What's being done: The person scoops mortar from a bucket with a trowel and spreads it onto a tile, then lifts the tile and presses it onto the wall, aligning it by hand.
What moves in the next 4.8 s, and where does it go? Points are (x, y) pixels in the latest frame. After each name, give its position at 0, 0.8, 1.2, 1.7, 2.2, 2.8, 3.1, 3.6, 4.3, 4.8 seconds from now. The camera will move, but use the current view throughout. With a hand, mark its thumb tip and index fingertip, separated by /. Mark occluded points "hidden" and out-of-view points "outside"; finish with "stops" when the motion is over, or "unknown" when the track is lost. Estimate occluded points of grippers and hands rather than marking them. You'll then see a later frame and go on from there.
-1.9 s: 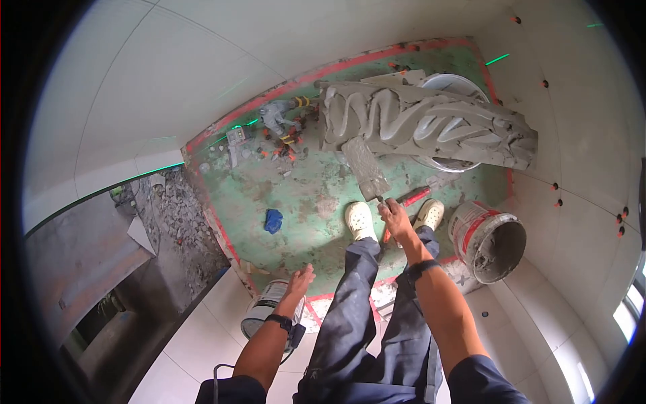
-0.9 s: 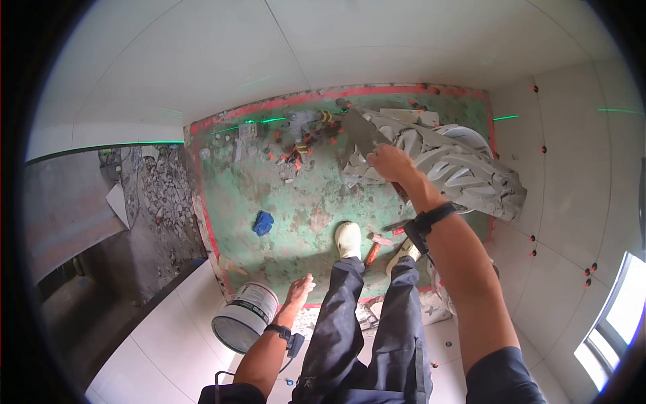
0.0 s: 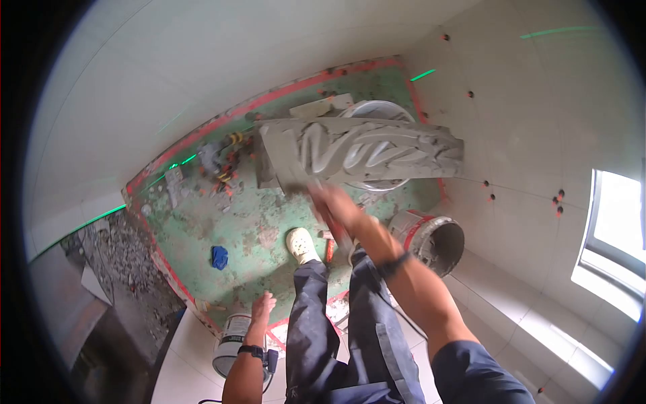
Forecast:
mortar trowel with red handle: (299, 179) (428, 265) (428, 265) (428, 265) (428, 265) hidden hidden hidden hidden hidden
long white tile with mortared back: (365, 153) (365, 153) (367, 152) (382, 152) (376, 140) (352, 163) (344, 258) outside outside hidden
left hand: (266, 290)/(272, 293) (244, 165)/(246, 175) (254, 160)/(249, 170) (230, 163)/(233, 170) (243, 157)/(250, 153) (289, 185)/(293, 173) (305, 326)/(300, 306) outside unknown
right hand: (315, 188)/(313, 204) (444, 269)/(453, 258) (470, 155)/(460, 162) (500, 149)/(484, 151) (497, 144)/(487, 140) (497, 161)/(482, 154) (501, 175)/(472, 167) (440, 322)/(387, 309) unknown

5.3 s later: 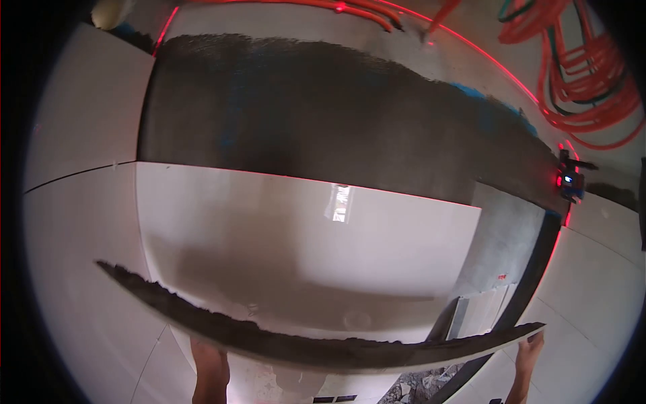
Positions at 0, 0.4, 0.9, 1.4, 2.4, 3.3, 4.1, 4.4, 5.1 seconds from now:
long white tile with mortared back: (318, 353) (308, 212) (347, 105) (338, 114) (332, 122) (384, 135) (390, 137) (402, 140) (385, 137)
left hand: (208, 323)/(213, 314) (196, 244)/(215, 261) (196, 145)/(204, 178) (193, 149)/(197, 177) (195, 163)/(200, 184) (316, 185)/(312, 135) (335, 187)/(341, 136) unknown
right hand: (519, 334)/(527, 328) (554, 267)/(556, 263) (563, 177)/(546, 179) (531, 147)/(528, 155) (512, 140)/(501, 159) (508, 143)/(505, 156) (502, 149)/(524, 138) (428, 162)/(455, 130) (466, 164)/(475, 149)

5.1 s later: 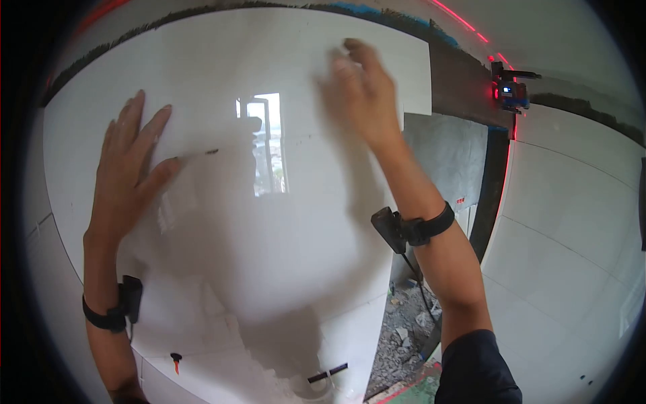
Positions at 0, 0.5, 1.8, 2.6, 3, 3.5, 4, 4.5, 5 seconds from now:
left hand: (169, 163)/(160, 114) (409, 263)/(408, 257) (181, 144)/(171, 95) (183, 146)/(172, 95) (130, 178)/(105, 125) (118, 182)/(90, 130) (116, 180)/(87, 128) unknown
right hand: (335, 67)/(350, 47) (446, 88)/(426, 98) (244, 82)/(278, 33) (278, 73)/(309, 29) (298, 57)/(323, 1) (181, 85)/(199, 24) (166, 67)/(174, 12) (106, 117)/(114, 35) (134, 106)/(132, 48)

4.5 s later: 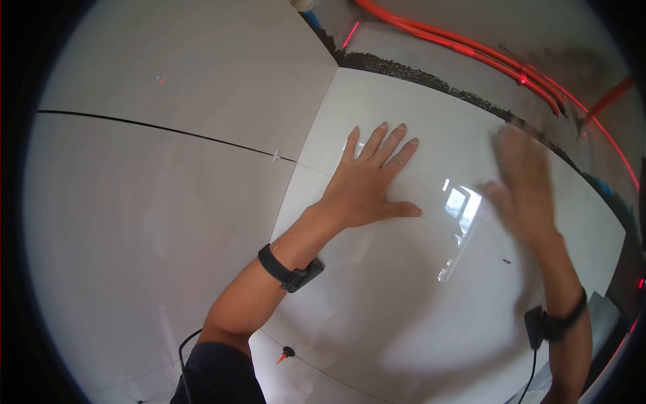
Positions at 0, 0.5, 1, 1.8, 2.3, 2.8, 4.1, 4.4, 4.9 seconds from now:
right hand: (493, 183)/(519, 118) (475, 174)/(493, 123) (429, 143)/(440, 94) (413, 174)/(423, 122) (498, 227)/(515, 182) (578, 219)/(604, 194) (597, 219)/(620, 199) unknown

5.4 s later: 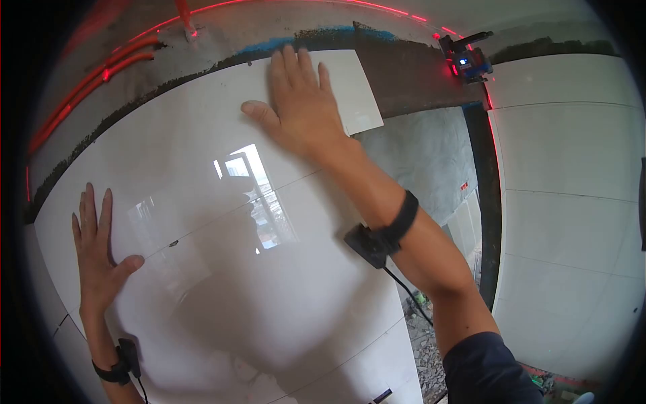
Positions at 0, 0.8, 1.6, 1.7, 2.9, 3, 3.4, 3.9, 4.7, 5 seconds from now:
right hand: (247, 107)/(284, 56) (224, 139)/(255, 81) (155, 202)/(159, 135) (139, 213)/(138, 148) (62, 237)/(46, 194) unknown

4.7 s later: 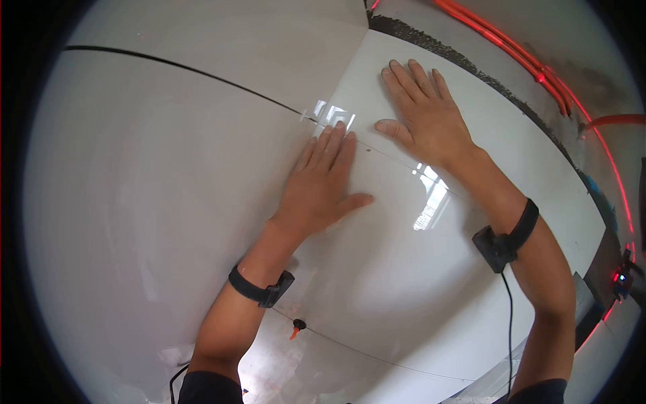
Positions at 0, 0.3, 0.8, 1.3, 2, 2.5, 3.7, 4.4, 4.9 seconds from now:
left hand: (368, 196)/(349, 134) (363, 185)/(371, 133) (509, 228)/(529, 179) (525, 251)/(559, 197) unknown
right hand: (381, 126)/(390, 75) (504, 160)/(527, 125) (616, 183)/(605, 196) (612, 192)/(601, 202) (623, 197)/(612, 208) (608, 205)/(599, 214) (592, 235)/(580, 240) (588, 233)/(575, 239) (594, 253)/(580, 261)

